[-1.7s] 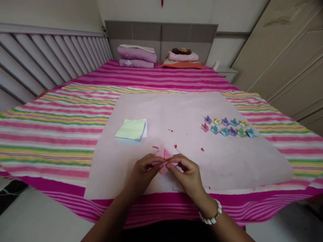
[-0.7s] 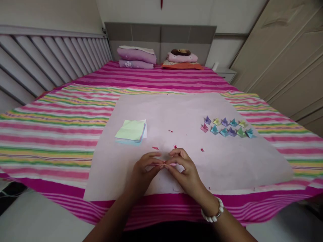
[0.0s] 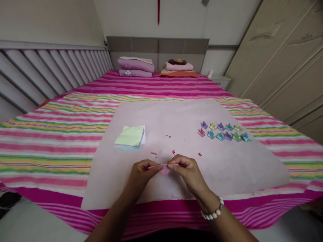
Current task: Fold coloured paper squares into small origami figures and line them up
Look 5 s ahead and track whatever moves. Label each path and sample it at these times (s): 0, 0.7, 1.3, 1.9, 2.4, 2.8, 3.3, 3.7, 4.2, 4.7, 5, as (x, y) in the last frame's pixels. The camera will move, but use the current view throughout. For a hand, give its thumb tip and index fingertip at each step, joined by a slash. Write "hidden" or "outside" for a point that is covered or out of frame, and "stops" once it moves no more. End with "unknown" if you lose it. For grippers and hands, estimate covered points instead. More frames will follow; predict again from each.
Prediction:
pink origami paper: (165, 169) (164, 165) (161, 161) (160, 170) (159, 173) (159, 171) (158, 165) stops
left hand: (162, 166)/(161, 169) (158, 163)/(152, 171) (158, 160)/(157, 167) (159, 162)/(165, 166) (161, 160)/(162, 167) (160, 163)/(163, 167) (162, 167)/(162, 166) (158, 165)/(160, 167) (159, 164)/(162, 161) (156, 165)/(159, 157) (157, 165)/(155, 149)
right hand: (168, 164)/(170, 166) (163, 167)/(169, 169) (160, 168)/(161, 169) (164, 170)/(166, 175) (163, 174)/(164, 177) (164, 172)/(166, 175) (163, 164)/(163, 158) (159, 164)/(158, 159) (162, 164)/(168, 161) (163, 163)/(160, 159) (165, 163)/(160, 161)

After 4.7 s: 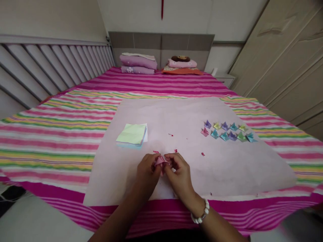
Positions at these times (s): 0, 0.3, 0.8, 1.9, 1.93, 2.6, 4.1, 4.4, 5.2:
pink origami paper: (160, 161) (160, 162) (162, 167) (160, 159) (160, 159) (163, 161) (168, 161) stops
left hand: (159, 164)/(162, 156) (160, 164)/(158, 148) (159, 163)/(162, 153) (162, 163)/(164, 159) (162, 162)/(164, 160) (166, 155)/(163, 166) (168, 163)/(161, 170) (170, 164)/(164, 164) (166, 164)/(161, 163)
right hand: (166, 163)/(163, 158) (168, 163)/(163, 160) (164, 160)/(164, 159) (163, 164)/(163, 157) (163, 164)/(163, 157) (165, 162)/(164, 173) (171, 163)/(171, 155) (172, 163)/(175, 150) (172, 164)/(175, 160)

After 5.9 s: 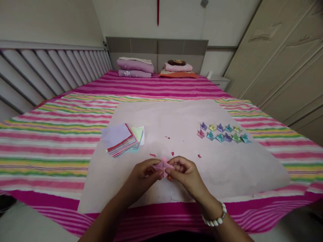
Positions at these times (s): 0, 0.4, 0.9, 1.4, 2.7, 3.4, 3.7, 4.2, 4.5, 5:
left hand: (164, 172)/(166, 166) (164, 172)/(167, 169) (160, 170)/(162, 167) (162, 169)/(162, 171) (160, 161)/(164, 169) (161, 163)/(160, 156) (161, 167)/(165, 166) (162, 169)/(162, 159) stops
right hand: (165, 170)/(168, 166) (165, 169)/(166, 166) (166, 168)/(163, 167) (168, 168)/(164, 167) (167, 163)/(170, 146) (165, 165)/(171, 148) (166, 165)/(171, 148) (166, 167)/(165, 162) (167, 166)/(164, 160) (164, 167)/(164, 161)

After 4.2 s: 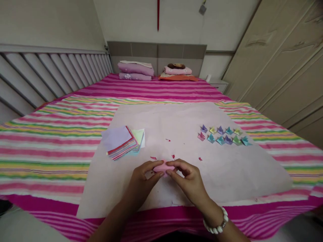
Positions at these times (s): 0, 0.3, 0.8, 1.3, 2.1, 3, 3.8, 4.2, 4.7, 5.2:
left hand: (163, 172)/(164, 161) (163, 172)/(164, 162) (163, 173)/(162, 162) (165, 171)/(163, 165) (166, 170)/(167, 168) (167, 168)/(166, 173) (162, 162)/(165, 168) (162, 166)/(165, 172) (164, 167)/(162, 161) (164, 165)/(166, 171)
right hand: (168, 170)/(166, 165) (168, 169)/(166, 163) (166, 170)/(165, 164) (168, 168)/(166, 161) (166, 167)/(168, 173) (171, 165)/(173, 167) (171, 159)/(170, 166) (169, 165)/(170, 170) (170, 166)/(168, 165) (164, 165)/(158, 163)

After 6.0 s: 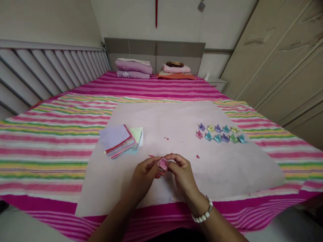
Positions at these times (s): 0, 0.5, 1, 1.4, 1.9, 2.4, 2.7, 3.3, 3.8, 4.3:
left hand: (162, 162)/(164, 159) (162, 165)/(164, 162) (163, 163)/(165, 166) (163, 161)/(161, 175) (163, 161)/(159, 176) (160, 161)/(157, 175) (163, 166)/(160, 156) (163, 170)/(158, 166) (163, 170)/(160, 168) (161, 169)/(161, 168)
right hand: (165, 162)/(165, 159) (166, 164)/(164, 158) (159, 168)/(161, 174) (158, 171)/(160, 178) (158, 170)/(158, 180) (161, 166)/(159, 175) (166, 166)/(169, 161) (164, 168)/(168, 164) (162, 169)/(166, 166) (163, 169)/(164, 168)

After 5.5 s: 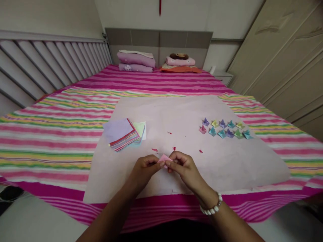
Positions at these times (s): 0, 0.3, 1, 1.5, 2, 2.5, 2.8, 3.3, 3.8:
pink origami paper: (165, 160) (166, 159) (165, 159) (166, 157) (167, 157) (166, 161) (164, 162) (167, 167) (164, 163)
left hand: (165, 162)/(164, 167) (164, 159)/(165, 165) (166, 163)/(167, 157) (165, 160)/(162, 150) (169, 162)/(166, 156) (169, 157)/(167, 159) (167, 156)/(164, 159) (162, 169)/(168, 158) (165, 166)/(165, 167)
right hand: (165, 162)/(169, 165) (167, 159)/(170, 163) (167, 162)/(170, 161) (167, 159)/(170, 160) (168, 159)/(167, 159) (168, 159)/(171, 153) (167, 159)/(168, 157) (169, 165)/(170, 160) (166, 167)/(166, 164)

